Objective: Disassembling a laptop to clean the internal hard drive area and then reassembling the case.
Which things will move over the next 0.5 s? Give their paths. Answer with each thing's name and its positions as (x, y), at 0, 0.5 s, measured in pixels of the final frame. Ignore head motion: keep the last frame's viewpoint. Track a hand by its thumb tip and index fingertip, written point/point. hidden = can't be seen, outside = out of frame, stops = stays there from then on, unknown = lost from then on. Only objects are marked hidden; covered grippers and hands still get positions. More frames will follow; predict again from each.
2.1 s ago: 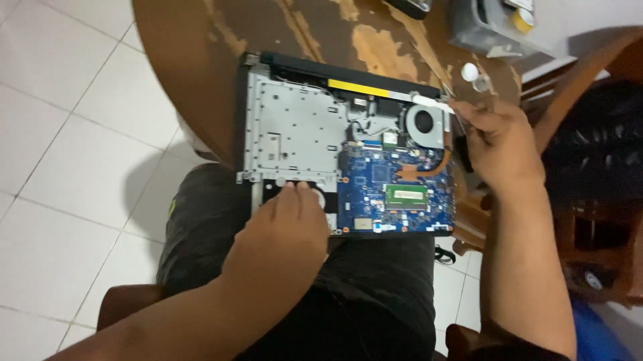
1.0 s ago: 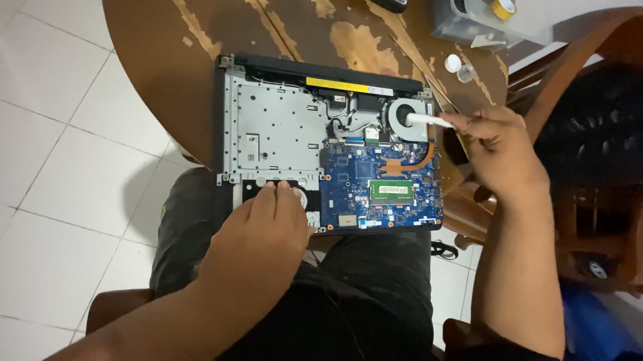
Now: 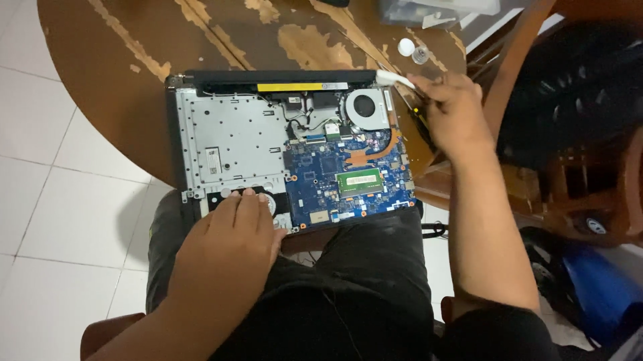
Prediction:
white toothbrush: (410, 84) (486, 100)
right hand: (434, 98)/(410, 80) (489, 122)/(488, 98)

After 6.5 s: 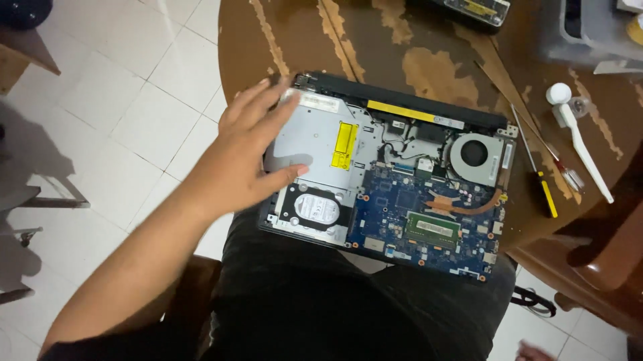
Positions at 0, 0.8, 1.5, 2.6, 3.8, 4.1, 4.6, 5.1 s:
silver optical drive with yellow label: (320, 138) (324, 145) (322, 146) (326, 144) (335, 138) (332, 135) (327, 134) (321, 136)
left hand: (306, 171)/(297, 96) (297, 182)/(268, 120) (308, 161)/(278, 120) (310, 157)/(282, 127) (328, 177)/(299, 119) (359, 185)/(360, 138) (353, 188)/(357, 136) (361, 204)/(358, 139)

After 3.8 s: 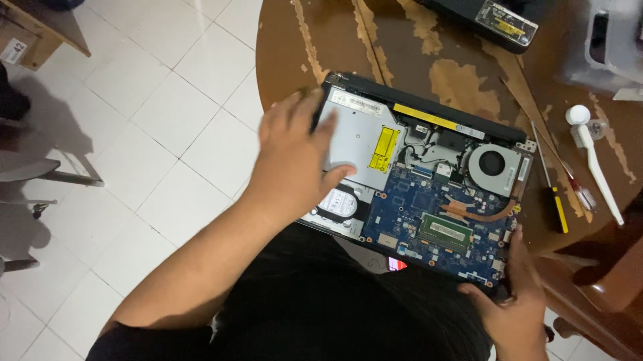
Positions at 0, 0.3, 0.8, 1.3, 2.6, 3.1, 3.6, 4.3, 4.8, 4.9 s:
black laptop with blue motherboard: (414, 180) (409, 180) (411, 178) (408, 183) (409, 181) (320, 141) stops
silver optical drive with yellow label: (358, 138) (355, 135) (350, 134) (345, 135) (338, 131) stops
black laptop bottom cover: hidden hidden hidden hidden hidden hidden (602, 129) (482, 209) (429, 185) (424, 186)
left hand: (356, 171)/(334, 113) (384, 182)/(389, 137) (377, 185)/(385, 135) (384, 200)/(387, 138) unknown
right hand: (460, 285)/(521, 229) (460, 286)/(521, 230) (461, 287)/(520, 230) (461, 288)/(519, 232) (460, 293)/(520, 235) (495, 291)/(535, 236) outside (615, 262)/(612, 221) (550, 224)/(557, 196) (545, 222)/(554, 188)

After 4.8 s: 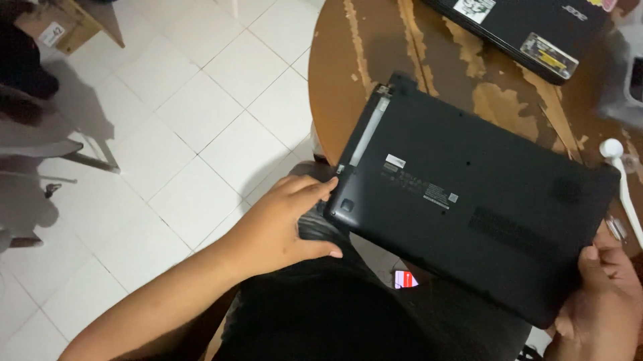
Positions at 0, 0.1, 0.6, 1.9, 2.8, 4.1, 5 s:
black laptop with blue motherboard: (364, 135) (364, 135) (448, 192) (456, 187) (454, 191) (448, 189) (446, 194)
black laptop bottom cover: (470, 199) (465, 198) (452, 193) (454, 188) (455, 191) (449, 189) (452, 195)
left hand: (338, 256)/(337, 181) (338, 245)/(335, 180) (331, 223)/(330, 178) (347, 238)/(385, 167) (440, 205)/(437, 140) (564, 188)/(521, 169) (567, 177)/(542, 158)
right hand: (583, 249)/(589, 223) (580, 246)/(588, 214) (549, 240)/(574, 230) (463, 298)/(476, 223) (449, 285)/(475, 222) (453, 287)/(482, 223) (437, 286)/(471, 226)

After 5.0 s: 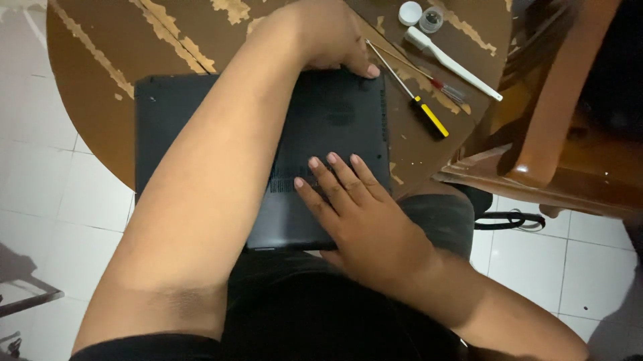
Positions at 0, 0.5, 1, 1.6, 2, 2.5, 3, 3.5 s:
black laptop with blue motherboard: (276, 160) (281, 170) (286, 180) (253, 172) (233, 182) (230, 190) (235, 182) (217, 200)
black laptop bottom cover: (276, 160) (281, 170) (286, 180) (253, 172) (233, 182) (230, 190) (235, 182) (217, 200)
right hand: (313, 256)/(296, 184) (356, 260)/(324, 179) (368, 254)/(354, 161) (345, 270)/(345, 186) (344, 249)/(291, 235) (306, 261)/(276, 248) (334, 226)/(300, 199) (294, 272)/(267, 239)

